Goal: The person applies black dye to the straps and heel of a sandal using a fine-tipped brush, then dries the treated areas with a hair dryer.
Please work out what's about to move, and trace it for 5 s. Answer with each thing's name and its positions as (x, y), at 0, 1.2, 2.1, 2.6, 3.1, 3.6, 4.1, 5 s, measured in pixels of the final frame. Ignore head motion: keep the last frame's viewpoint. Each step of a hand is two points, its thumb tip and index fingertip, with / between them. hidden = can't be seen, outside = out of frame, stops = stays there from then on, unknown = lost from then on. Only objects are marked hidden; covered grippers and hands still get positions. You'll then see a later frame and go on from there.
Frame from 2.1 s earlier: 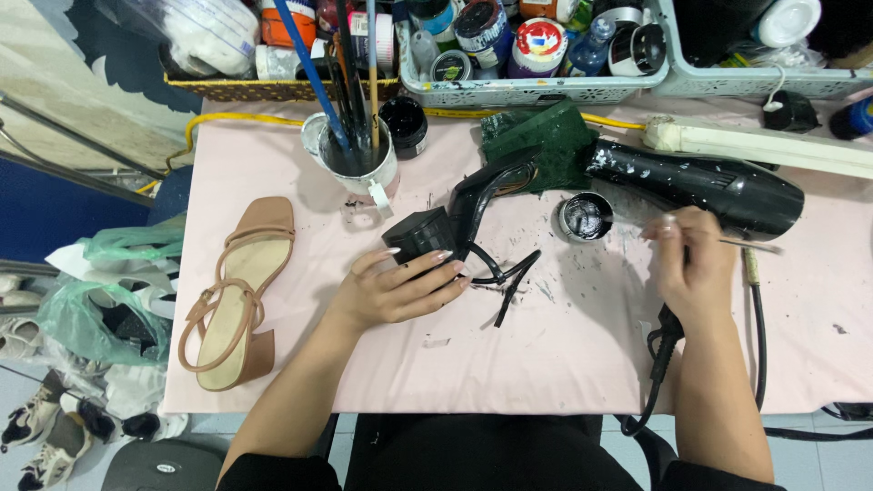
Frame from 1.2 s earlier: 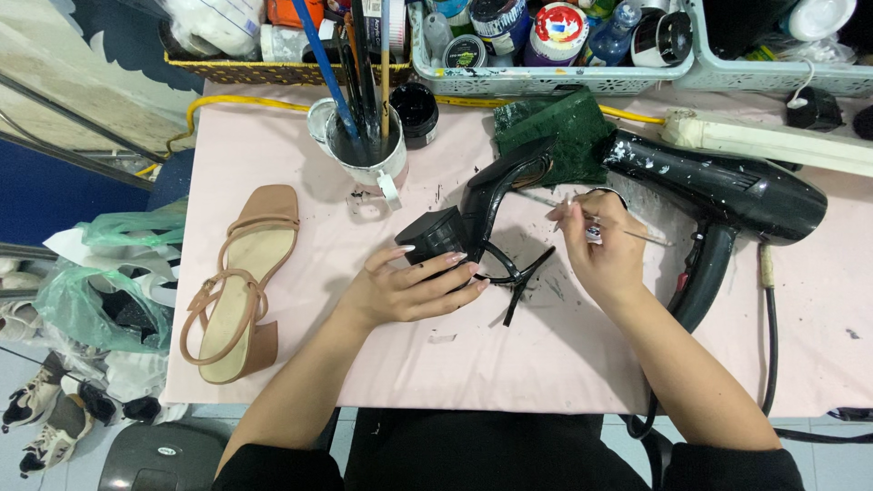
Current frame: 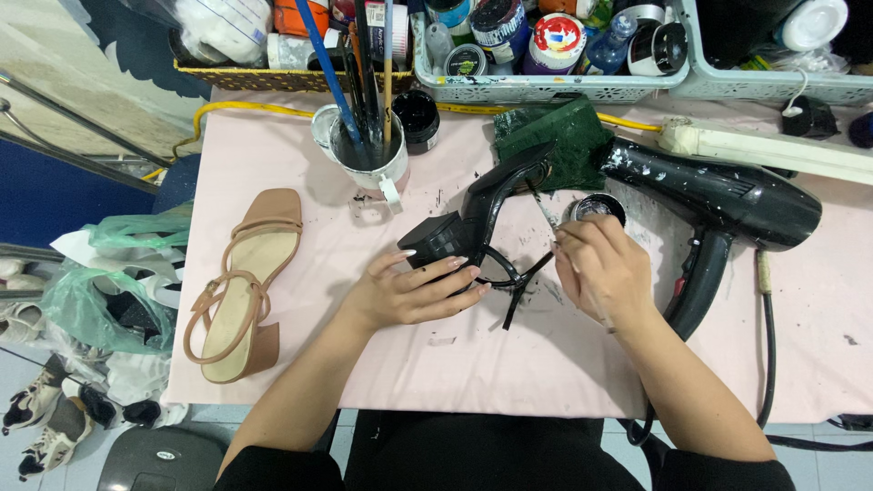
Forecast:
fine-tipped paintbrush: (567, 250) (446, 93) (597, 187) (685, 243) (668, 248) (695, 234) (683, 244) (664, 256)
right hand: (556, 239)/(566, 239) (433, 99)/(442, 87) (818, 135)/(827, 158) (659, 233)/(671, 227) (653, 239)/(662, 241) (679, 219)/(692, 235) (662, 235)/(671, 233) (652, 252)/(660, 251)

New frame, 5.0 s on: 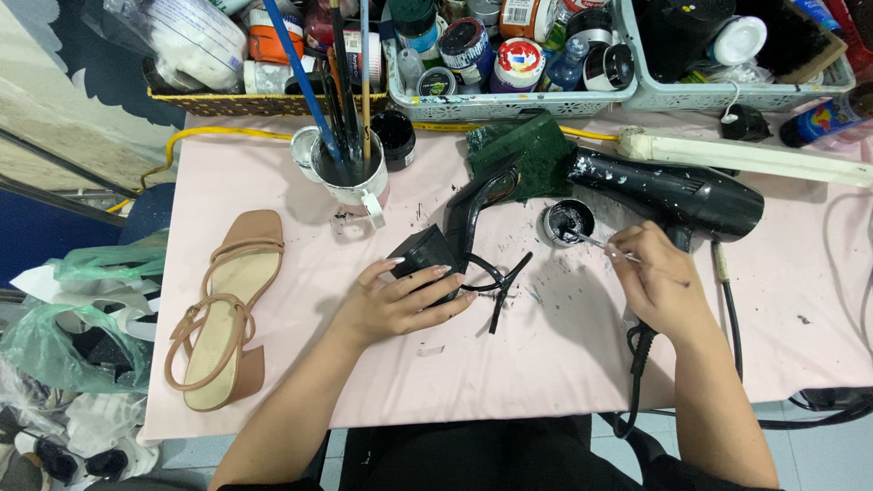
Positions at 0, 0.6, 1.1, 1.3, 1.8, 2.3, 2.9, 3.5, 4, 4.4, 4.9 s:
fine-tipped paintbrush: (626, 256) (646, 237) (652, 241) (686, 248) (545, 229) (553, 232) (561, 246) (552, 246) (615, 240) (661, 220) (693, 247)
left hand: (449, 296)/(472, 298) (451, 298)/(471, 297) (450, 294)/(472, 296) (450, 296)/(473, 300) (452, 299)/(475, 299) (452, 299)/(472, 298) (455, 300)/(473, 298) (454, 298)/(472, 297) (444, 291)/(461, 294) (418, 268)/(390, 233) (418, 274)/(381, 225)
right hand: (616, 253)/(622, 252) (641, 228)/(643, 238) (641, 229)/(648, 245) (669, 225)/(677, 245) (524, 220)/(539, 223) (533, 217)/(545, 226) (538, 226)/(553, 235) (533, 234)/(548, 239) (605, 220)/(616, 229) (651, 206)/(666, 211) (682, 225)/(689, 234)

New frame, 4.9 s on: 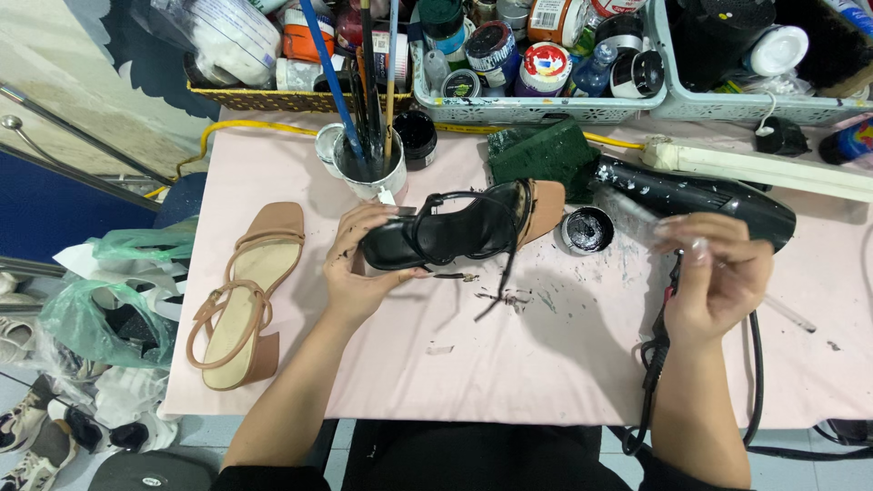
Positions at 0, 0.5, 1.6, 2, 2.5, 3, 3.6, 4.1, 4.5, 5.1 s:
fine-tipped paintbrush: (707, 261) (618, 276) (616, 288) (626, 286) (597, 284) (591, 283) (644, 264) (594, 271) (603, 295) (597, 297)
left hand: (424, 273)/(389, 222) (431, 274)/(399, 231) (432, 273)/(396, 223) (439, 275)/(410, 224) (428, 280)/(404, 224) (428, 277)/(404, 223) (422, 251)/(404, 209) (432, 231)/(431, 194) (425, 235)/(434, 199) (419, 231)/(426, 204)
right hand: (696, 238)/(703, 247) (604, 259)/(613, 263) (600, 272)/(610, 277) (618, 268)/(627, 277) (575, 267)/(582, 267) (571, 266)/(579, 271) (633, 245)/(648, 254) (582, 263)/(591, 262) (582, 281)/(594, 286) (580, 283)/(593, 292)

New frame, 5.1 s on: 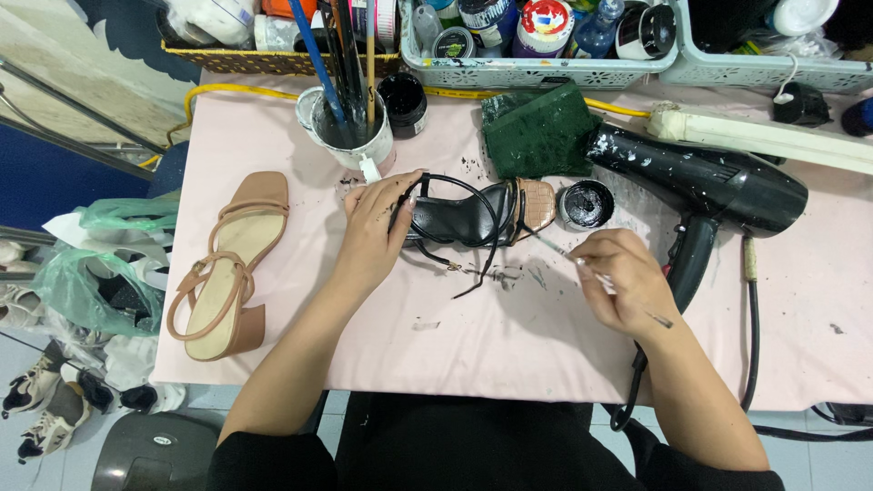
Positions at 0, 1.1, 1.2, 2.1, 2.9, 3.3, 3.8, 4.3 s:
fine-tipped paintbrush: (595, 274) (608, 272) (615, 273) (607, 244) (622, 234) (600, 221) (603, 219) (609, 240)
right hand: (578, 259)/(591, 269) (586, 254)/(595, 256) (587, 258)/(597, 264) (594, 230)/(612, 236) (608, 220)/(622, 225) (586, 220)/(592, 215) (588, 212)/(602, 214) (594, 233)/(597, 231)

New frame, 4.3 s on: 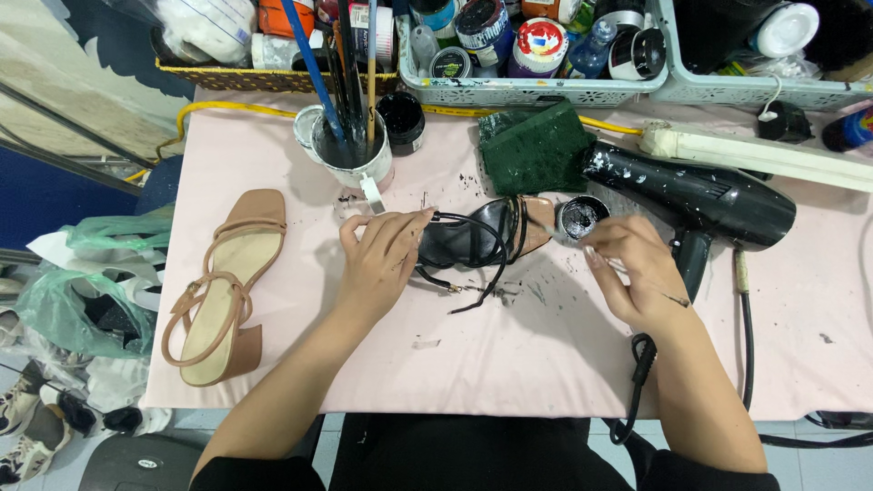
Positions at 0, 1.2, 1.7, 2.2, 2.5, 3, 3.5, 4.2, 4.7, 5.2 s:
fine-tipped paintbrush: (608, 261) (625, 257) (609, 218) (595, 210) (573, 210) (558, 205) (549, 263) (548, 276) (550, 209) (503, 212)
left hand: (414, 242)/(426, 211) (416, 266)/(434, 248) (416, 269)/(438, 249) (417, 267)/(438, 244) (415, 265)/(438, 243) (415, 264)/(436, 240) (417, 265)/(437, 240) (415, 263)/(433, 237) (415, 259)/(432, 233) (415, 257)/(431, 229)
right hand: (593, 254)/(596, 253) (606, 246)/(618, 249) (595, 218)/(604, 214) (579, 212)/(583, 207) (562, 219)/(565, 208) (540, 205)/(554, 202) (525, 245)/(552, 255) (532, 250)/(555, 267) (533, 195)/(557, 207) (490, 206)/(510, 201)

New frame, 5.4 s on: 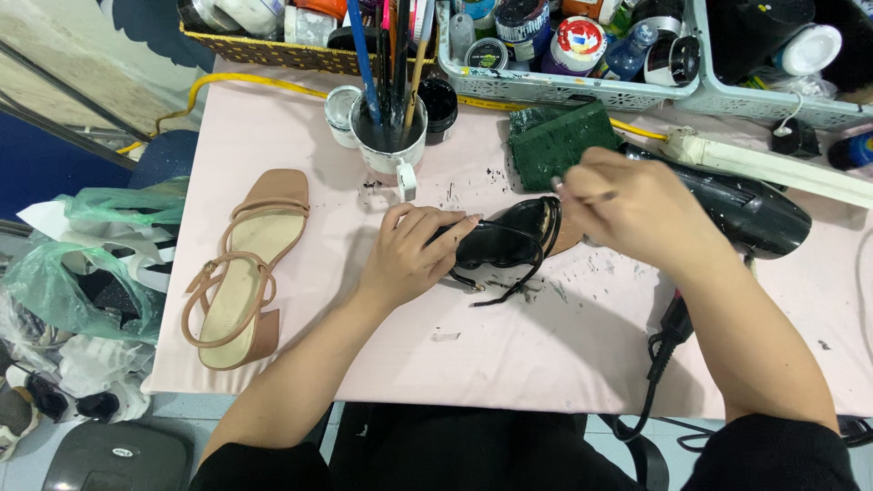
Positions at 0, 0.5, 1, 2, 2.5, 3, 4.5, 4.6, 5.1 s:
fine-tipped paintbrush: (584, 199) (708, 226) (657, 220) (559, 247) (559, 247) (559, 247) (559, 247) (559, 247) (702, 240)
black paint-spattered hair dryer: (723, 202) (723, 202) (723, 202) (725, 204) (770, 190) (746, 177) (742, 211) stops
left hand: (451, 243)/(473, 217) (452, 227)/(468, 192) (452, 224)/(474, 188) (444, 240)/(468, 209) (440, 239)/(462, 205) stops
right hand: (564, 194)/(586, 192) (685, 197)/(694, 219) (646, 239)/(650, 222) (685, 266)/(743, 259) (734, 274)/(831, 248) (741, 266)/(785, 218) (599, 273)/(619, 267) (579, 274)/(598, 266) (715, 250)/(717, 252)

